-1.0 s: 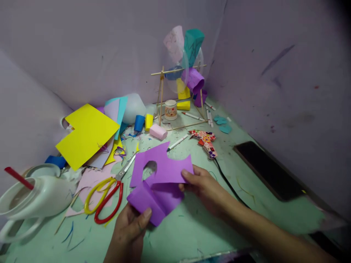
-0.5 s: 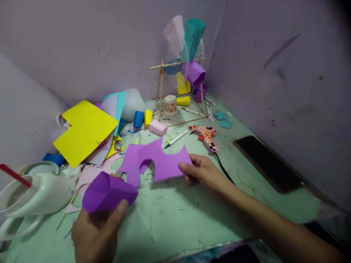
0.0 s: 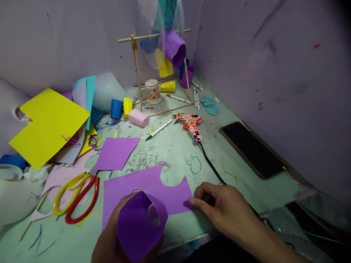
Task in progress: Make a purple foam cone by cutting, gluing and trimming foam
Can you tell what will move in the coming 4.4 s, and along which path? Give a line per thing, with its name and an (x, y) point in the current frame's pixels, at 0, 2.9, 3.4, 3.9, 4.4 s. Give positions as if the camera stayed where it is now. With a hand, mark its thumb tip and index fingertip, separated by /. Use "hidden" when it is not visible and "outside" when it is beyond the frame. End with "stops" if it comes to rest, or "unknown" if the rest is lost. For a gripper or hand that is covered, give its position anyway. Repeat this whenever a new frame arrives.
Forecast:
purple foam cone: hidden (181, 195) (180, 195) (188, 206) (185, 211)
right hand: (190, 197)/(196, 207) (192, 194)/(179, 187) (187, 196)/(174, 187) (190, 213)/(176, 185) (186, 228)/(172, 187)

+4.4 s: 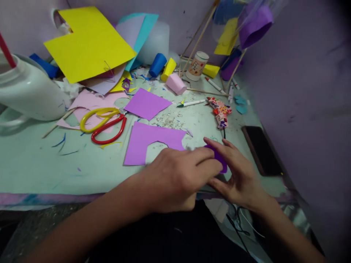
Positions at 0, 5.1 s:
white marker with green tip: (192, 103) (202, 133)
right hand: (201, 178)/(207, 142) (196, 136)/(193, 137)

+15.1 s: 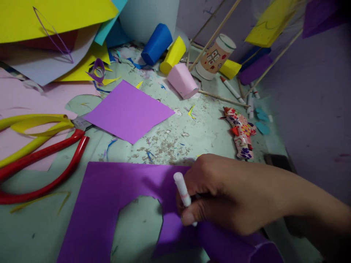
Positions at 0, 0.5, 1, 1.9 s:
purple foam cone: hidden hidden (247, 255) outside
white marker with green tip: (185, 197) (281, 169) (273, 254) outside
right hand: (185, 223)/(199, 224) (229, 187)/(225, 201) unknown

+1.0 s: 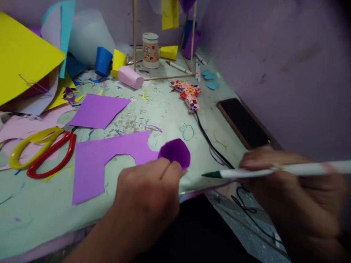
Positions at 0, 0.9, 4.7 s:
purple foam cone: (174, 155) (181, 157) (117, 113)
white marker with green tip: (167, 139) (197, 216) (222, 154)
left hand: (174, 168)/(174, 182) (187, 171)/(185, 175) (112, 120)/(111, 113)

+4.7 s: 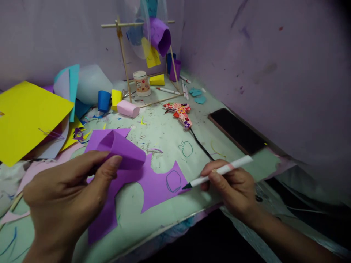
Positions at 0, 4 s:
purple foam cone: (122, 151) (123, 128)
white marker with green tip: (218, 172) (178, 133)
left hand: (119, 159)/(117, 152) (124, 153)/(130, 136)
right hand: (207, 172)/(201, 177) (188, 151)/(169, 135)

